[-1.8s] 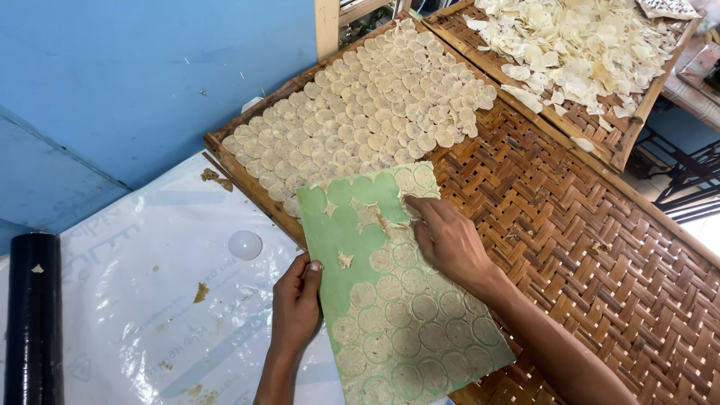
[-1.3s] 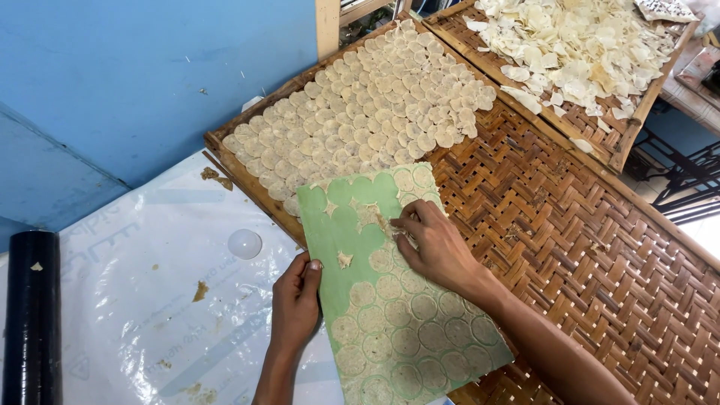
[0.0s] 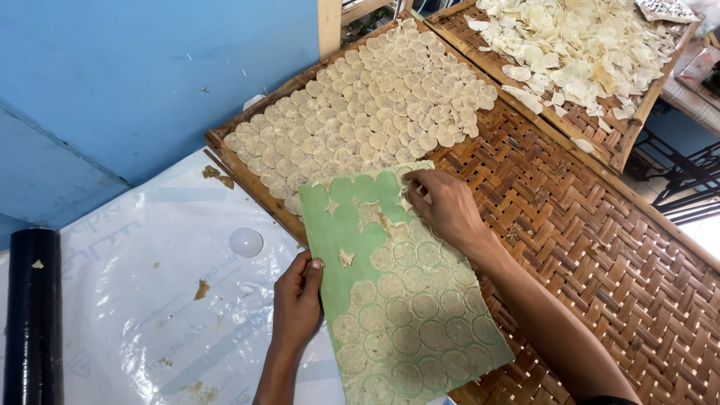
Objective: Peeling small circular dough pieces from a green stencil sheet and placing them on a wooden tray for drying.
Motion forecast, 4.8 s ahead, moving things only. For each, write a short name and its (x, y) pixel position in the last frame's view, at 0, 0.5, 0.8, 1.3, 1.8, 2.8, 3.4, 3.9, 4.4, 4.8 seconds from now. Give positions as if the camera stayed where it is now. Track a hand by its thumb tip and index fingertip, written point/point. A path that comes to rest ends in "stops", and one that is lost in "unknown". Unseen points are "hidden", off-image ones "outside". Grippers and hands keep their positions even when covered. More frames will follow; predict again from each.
torn dough piece: (398, 232) (398, 232) (398, 232) (400, 225) (406, 225) (405, 212) (378, 209) stops
round dough piece: (382, 259) (382, 259) (382, 259) (382, 259) (382, 259) (382, 259) (382, 259) (382, 259) (386, 266) (425, 215)
right hand: (410, 194)/(407, 178) (414, 233)/(413, 221) (412, 240)/(411, 230) (415, 225)/(416, 218) (427, 226)/(428, 218) (419, 212)/(411, 203) (399, 221)/(393, 210) (390, 261)/(383, 252) (396, 268)/(393, 261) (439, 219)/(440, 210)

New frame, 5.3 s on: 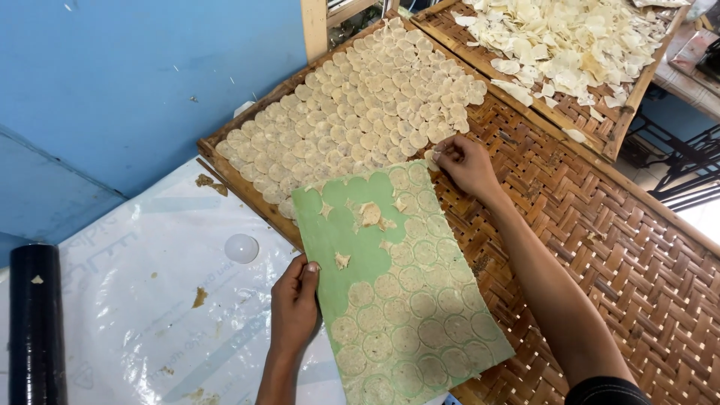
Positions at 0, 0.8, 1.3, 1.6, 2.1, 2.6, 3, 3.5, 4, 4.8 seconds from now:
green stencil sheet: (394, 285) (391, 289) (389, 289) (391, 285) (394, 279) (397, 262) (400, 258) (400, 259) (390, 258) (391, 258)
round dough piece: (402, 255) (402, 255) (400, 257) (405, 258) (426, 225) (471, 133) (482, 102) (479, 107) stops
round dough piece: (412, 278) (412, 278) (412, 278) (412, 278) (412, 278) (412, 278) (412, 278) (412, 278) (412, 278) (408, 261)
left hand: (313, 269)/(324, 258) (311, 266)/(325, 263) (311, 266)/(325, 262) (315, 268)/(325, 258) (315, 265)/(323, 252) (320, 234)/(330, 226) (321, 229)/(329, 218) (329, 234)/(330, 219) (314, 235)/(310, 219) (318, 233)/(315, 217)
right hand: (436, 159)/(438, 152) (420, 210)/(416, 199) (413, 260)/(411, 252) (409, 263)/(408, 253) (444, 229)/(442, 220) (479, 133)/(480, 129) (484, 103)/(488, 102) (488, 102)/(501, 89) (430, 253)/(419, 239) (425, 260)/(421, 253)

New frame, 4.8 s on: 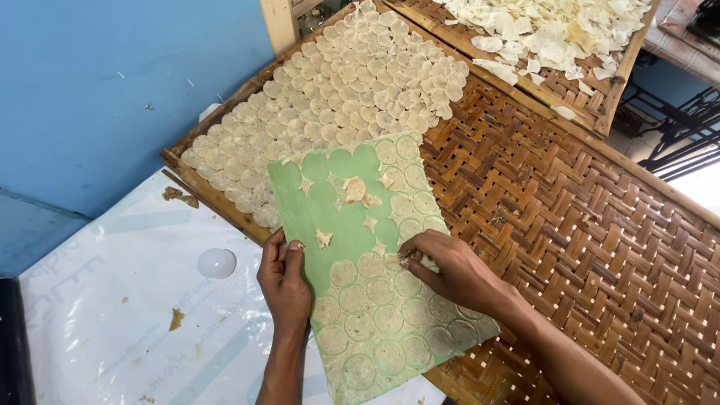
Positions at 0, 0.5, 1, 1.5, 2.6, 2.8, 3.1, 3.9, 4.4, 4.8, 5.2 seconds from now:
round dough piece: (395, 261) (396, 257) (398, 264) (400, 258) (460, 112) (469, 83) (478, 72) (476, 75) stops
right hand: (409, 264)/(404, 257) (397, 266)/(392, 246) (400, 270)/(395, 262) (404, 265)/(399, 254) (464, 113)/(465, 107) (470, 86)/(470, 82) (483, 71)/(487, 69) (483, 75)/(489, 58) (387, 259)/(373, 246) (382, 268)/(377, 260) (381, 274)/(375, 264)

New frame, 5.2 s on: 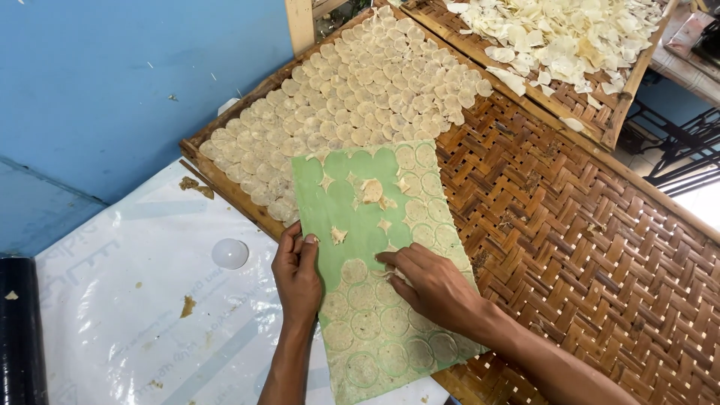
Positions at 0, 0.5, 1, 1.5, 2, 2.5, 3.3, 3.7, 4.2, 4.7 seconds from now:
round dough piece: (386, 273) (404, 248) (376, 219) (361, 211) (462, 139) (483, 100) stops
left hand: (309, 238)/(308, 221) (309, 238)/(309, 221) (346, 248)/(339, 226) (347, 243)/(343, 241) (345, 244)/(342, 246) (344, 243)/(340, 239) (327, 234)/(337, 237) (307, 238)/(305, 213) (305, 240)/(288, 207) (304, 239)/(290, 208)
right hand: (392, 274)/(386, 264) (415, 249)/(408, 239) (387, 220)/(384, 207) (371, 212)/(367, 200) (466, 150)/(465, 139) (486, 102)/(488, 97) (496, 100)/(507, 88) (435, 201)/(435, 189) (368, 286)/(360, 265) (370, 285)/(366, 274)

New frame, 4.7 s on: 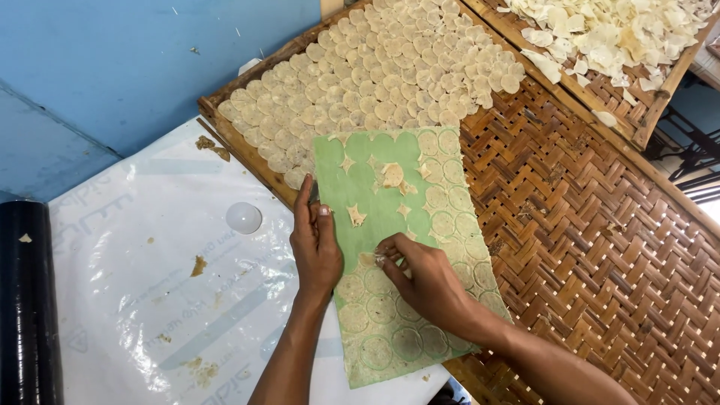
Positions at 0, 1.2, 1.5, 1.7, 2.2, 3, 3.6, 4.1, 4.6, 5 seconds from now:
round dough piece: (371, 260) (512, 87) stops
round dough piece: (378, 281) (378, 281) (378, 281) (378, 281) (378, 281) (385, 293) (401, 253) (477, 142) (483, 107) (485, 105)
right hand: (383, 263)/(380, 251) (509, 93)/(510, 86) (513, 93)/(512, 84) (511, 93)/(523, 73) (403, 269)/(389, 258) (390, 301)/(386, 290) (413, 255)/(406, 246) (486, 143)/(486, 135) (486, 105)/(493, 100) (485, 104)/(494, 99)

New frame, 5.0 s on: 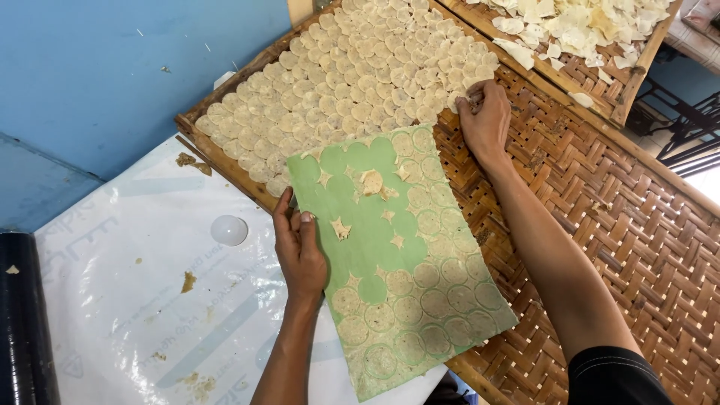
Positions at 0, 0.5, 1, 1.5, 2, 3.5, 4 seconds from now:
green stencil sheet: (391, 258) (387, 258) (385, 260) (387, 259) (388, 261) (353, 273) (363, 289)
torn dough piece: (371, 182) (371, 182) (371, 182) (371, 182) (371, 182) (302, 198) (284, 270)
round dough piece: (462, 98) (480, 88) stops
round dough piece: (426, 275) (426, 275) (426, 275) (429, 279) (450, 173) hidden hidden
left hand: (305, 218)/(290, 190) (302, 219)/(289, 192) (300, 223)/(285, 193) (303, 221)/(285, 192) (302, 222)/(285, 194) (238, 274)/(222, 255) (297, 358)/(300, 351)
right hand: (461, 97)/(470, 92) (468, 107)/(471, 96) (430, 285)/(414, 265) (432, 281)/(425, 270) (458, 172)/(453, 161) (484, 266)/(479, 247) (458, 320)/(451, 294)

